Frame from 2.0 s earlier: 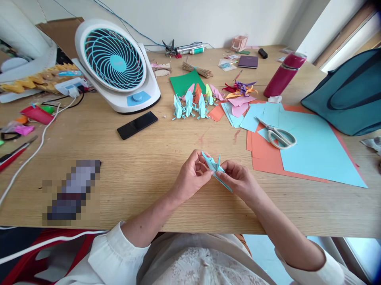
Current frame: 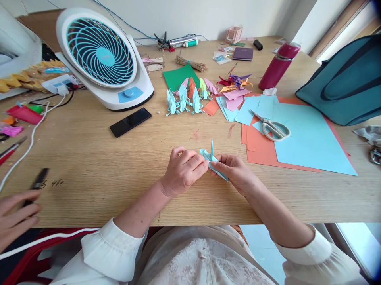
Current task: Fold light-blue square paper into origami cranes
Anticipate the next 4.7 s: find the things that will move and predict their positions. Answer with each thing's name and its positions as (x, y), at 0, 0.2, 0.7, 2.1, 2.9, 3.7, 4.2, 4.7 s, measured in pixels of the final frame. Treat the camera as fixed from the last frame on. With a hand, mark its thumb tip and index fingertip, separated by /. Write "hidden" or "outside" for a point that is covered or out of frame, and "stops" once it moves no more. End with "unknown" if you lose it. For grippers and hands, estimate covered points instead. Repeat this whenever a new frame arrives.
light-blue origami paper figure: (212, 161) (212, 159) (211, 157) (207, 162) (205, 165) (204, 171) stops
left hand: (203, 164)/(209, 167) (203, 164)/(210, 166) (207, 158)/(201, 157) (205, 160)/(201, 163) (207, 165)/(199, 166) (207, 173)/(198, 171) (206, 172)/(198, 172) (207, 171)/(201, 171)
right hand: (209, 162)/(212, 168) (211, 160)/(213, 168) (211, 160)/(214, 164) (209, 164)/(209, 169) (207, 165)/(210, 168) (204, 172)/(208, 173) stops

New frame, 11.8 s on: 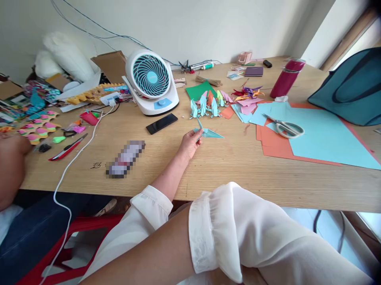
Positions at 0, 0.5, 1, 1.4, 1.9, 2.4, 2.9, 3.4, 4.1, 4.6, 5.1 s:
light-blue origami paper figure: (208, 133) (207, 133) (207, 136) (215, 141) (218, 138) (219, 141) (218, 140) (220, 138) (222, 134) (220, 137) (217, 139)
left hand: (206, 129)/(202, 133) (206, 129)/(203, 133) (206, 131)/(202, 137) (218, 139)/(213, 142) (219, 140)/(215, 141) (217, 143)/(214, 144) (216, 140)/(213, 144) (214, 139)/(214, 140) (210, 136)/(210, 139) (214, 139)/(212, 142) (216, 143)/(211, 145)

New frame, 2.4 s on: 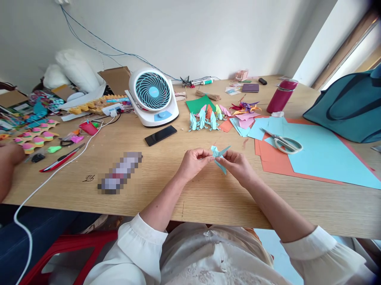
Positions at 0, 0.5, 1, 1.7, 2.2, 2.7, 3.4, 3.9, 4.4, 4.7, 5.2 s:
light-blue origami paper figure: (218, 156) (217, 155) (219, 153) (221, 149) (219, 152) (216, 155) (212, 155) (209, 154) (213, 155) (212, 152) (209, 155)
left hand: (216, 158)/(213, 159) (215, 155)/(212, 159) (213, 154)/(213, 155) (209, 151)/(208, 154) (213, 155)/(211, 157) (214, 158)/(209, 160) (214, 157)/(210, 155) (213, 152)/(208, 156) (215, 154)/(211, 157) (214, 153)/(210, 155) (211, 155)/(206, 159)
right hand: (215, 159)/(220, 162) (215, 156)/(219, 162) (217, 154)/(220, 160) (220, 151)/(224, 157) (218, 153)/(220, 158) (214, 157)/(218, 162) (213, 157)/(215, 159) (209, 161)/(210, 161) (212, 158)/(215, 163) (211, 157)/(214, 162) (208, 159)/(212, 165)

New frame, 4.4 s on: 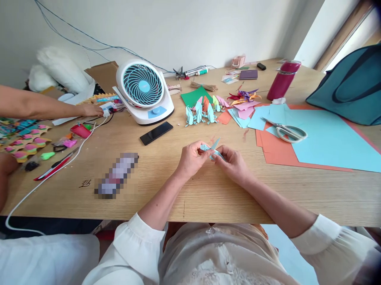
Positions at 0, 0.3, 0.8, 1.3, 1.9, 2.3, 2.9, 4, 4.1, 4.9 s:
light-blue origami paper figure: (213, 151) (211, 148) (208, 152) (210, 151) (208, 151) (209, 155) (213, 161) (215, 170) (215, 171) (216, 167)
left hand: (215, 150)/(211, 154) (213, 149)/(210, 152) (211, 152)/(206, 156) (212, 153)/(208, 157) (205, 145)/(213, 154) (210, 154)/(209, 156) (212, 162)/(212, 159) (215, 168)/(210, 162) (215, 170)/(210, 164) (219, 164)/(212, 151)
right hand: (211, 155)/(216, 160) (210, 153)/(214, 158) (208, 156)/(212, 162) (210, 154)/(217, 161) (221, 155)/(215, 158) (213, 162)/(213, 154) (212, 156)/(216, 162) (219, 167)/(222, 166) (219, 170)/(221, 170) (221, 164)/(222, 168)

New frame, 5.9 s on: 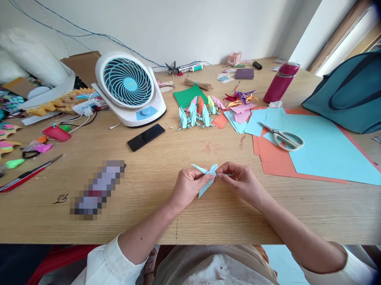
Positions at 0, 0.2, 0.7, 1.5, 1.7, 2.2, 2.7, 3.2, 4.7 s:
light-blue origami paper figure: (208, 177) (208, 177) (210, 175) (206, 175) (205, 174) (209, 177) (206, 178) (207, 177) (206, 167)
left hand: (217, 175)/(213, 183) (220, 178)/(215, 179) (216, 176)/(215, 184) (216, 175)/(217, 178) (216, 173)/(218, 176) (217, 179)/(217, 182) (216, 177)/(214, 180) (215, 176)/(215, 181) (214, 169)/(209, 171)
right hand: (217, 174)/(217, 178) (216, 173)/(217, 177) (215, 172)/(216, 175) (217, 170)/(218, 175) (220, 166)/(220, 172) (218, 175)/(218, 178) (220, 170)/(222, 176) (222, 173)/(227, 178) (211, 178)/(213, 183)

